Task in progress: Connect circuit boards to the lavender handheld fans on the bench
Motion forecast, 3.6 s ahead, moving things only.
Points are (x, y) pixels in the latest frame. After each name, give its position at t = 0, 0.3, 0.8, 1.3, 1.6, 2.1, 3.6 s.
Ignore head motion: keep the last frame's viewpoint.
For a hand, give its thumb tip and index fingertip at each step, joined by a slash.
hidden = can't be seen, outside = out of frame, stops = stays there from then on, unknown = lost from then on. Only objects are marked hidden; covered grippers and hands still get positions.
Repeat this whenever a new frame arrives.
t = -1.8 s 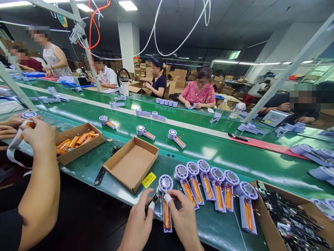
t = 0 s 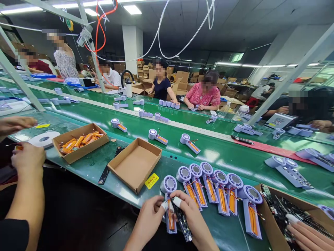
lavender handheld fan: (170, 200) (169, 204) (167, 198) (166, 195) (166, 193) (166, 190) (169, 194)
black circuit board: (182, 220) (182, 230) (183, 218) (184, 219) (182, 215) (177, 206) (176, 209)
left hand: (167, 203)/(169, 201) (170, 203)/(171, 200) (170, 203)/(167, 193) (172, 208)/(167, 193) (167, 203)/(165, 189) (165, 197)/(164, 188) (166, 197)/(168, 188)
right hand: (173, 198)/(170, 199) (173, 207)/(170, 207) (181, 203)/(176, 195) (176, 205)/(178, 192) (176, 209)/(179, 194) (180, 208)/(177, 215) (176, 212)/(174, 197)

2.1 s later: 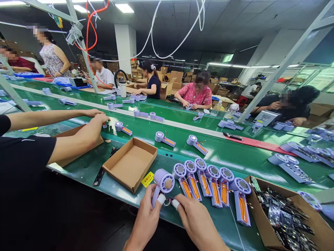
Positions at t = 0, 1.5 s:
right hand: (176, 204)/(173, 211) (172, 208)/(170, 194)

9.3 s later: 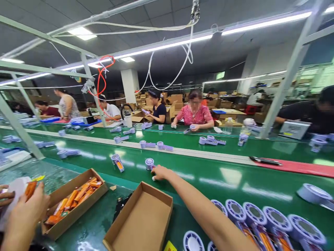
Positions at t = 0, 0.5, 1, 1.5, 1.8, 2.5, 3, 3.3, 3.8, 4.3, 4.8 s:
lavender handheld fan: (158, 162) (164, 156) (169, 150) outside outside outside stops
lavender handheld fan: (118, 162) (136, 157) (159, 151) outside outside outside stops

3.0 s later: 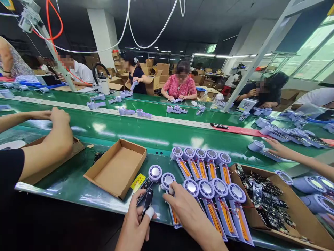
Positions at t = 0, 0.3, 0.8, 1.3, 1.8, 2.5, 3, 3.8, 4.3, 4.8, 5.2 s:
lavender handheld fan: (172, 197) (171, 198) (166, 201) stops
black circuit board: (147, 204) (148, 203) (152, 201) (156, 201) (158, 198) (157, 200) (155, 199) (153, 199) (152, 200) (156, 202) (157, 203)
left hand: (154, 207)/(148, 196) (158, 216)/(151, 206) (153, 210)/(153, 199) (156, 203)/(160, 201) (152, 206)/(157, 204) (154, 204)/(160, 207) (153, 204)/(156, 195) (155, 201)/(158, 201) (153, 201)/(156, 200) (154, 207)/(158, 198) (155, 211)/(160, 199)
right hand: (176, 200)/(167, 201) (173, 198)/(165, 198) (170, 202)/(161, 200) (168, 199)/(163, 202) (167, 199)/(164, 204) (166, 198)/(161, 203) (184, 203)/(175, 193) (179, 216)/(166, 210) (178, 209)/(170, 207) (168, 200)/(162, 199) (169, 202)/(162, 201)

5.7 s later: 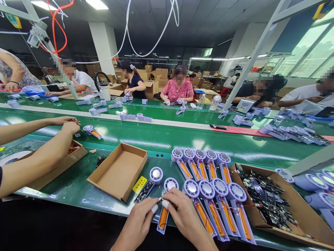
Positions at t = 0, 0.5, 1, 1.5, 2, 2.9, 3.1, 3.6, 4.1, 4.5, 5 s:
lavender handheld fan: (166, 202) (166, 202) (166, 202) (166, 202) (166, 202) (166, 202) (167, 203) (170, 209) (167, 199) (165, 194) (164, 193)
black circuit board: (158, 202) (155, 204) (157, 199) (158, 202) (158, 203) (153, 205) (160, 210) (184, 224) (185, 214) (183, 205) (170, 214)
left hand: (154, 208)/(161, 200) (153, 211)/(158, 201) (151, 211)/(162, 193) (154, 211)/(162, 194) (157, 208)/(161, 196) (157, 205)/(163, 198) (160, 209)/(165, 199) (177, 207)/(179, 209) (173, 202)/(171, 192) (169, 197)/(168, 189) (136, 182)/(137, 176)
right hand: (167, 201)/(161, 202) (177, 198)/(168, 195) (165, 195)/(161, 197) (169, 197)/(161, 196) (168, 198)/(161, 197) (166, 197)/(159, 201) (166, 198)/(163, 201) (177, 202)/(175, 206) (176, 203)/(177, 194) (178, 201)/(178, 189) (176, 217)/(174, 217)

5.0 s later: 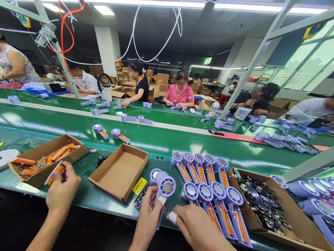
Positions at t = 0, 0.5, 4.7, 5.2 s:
black circuit board: (142, 196) (142, 196) (149, 203) (150, 202)
lavender handheld fan: (163, 195) (165, 203) hidden hidden
left hand: (136, 182)/(138, 177) (64, 166)/(82, 166) (151, 209)/(154, 193) (152, 207)/(155, 193)
right hand: (175, 219)/(172, 219) (170, 204)/(174, 226) unknown

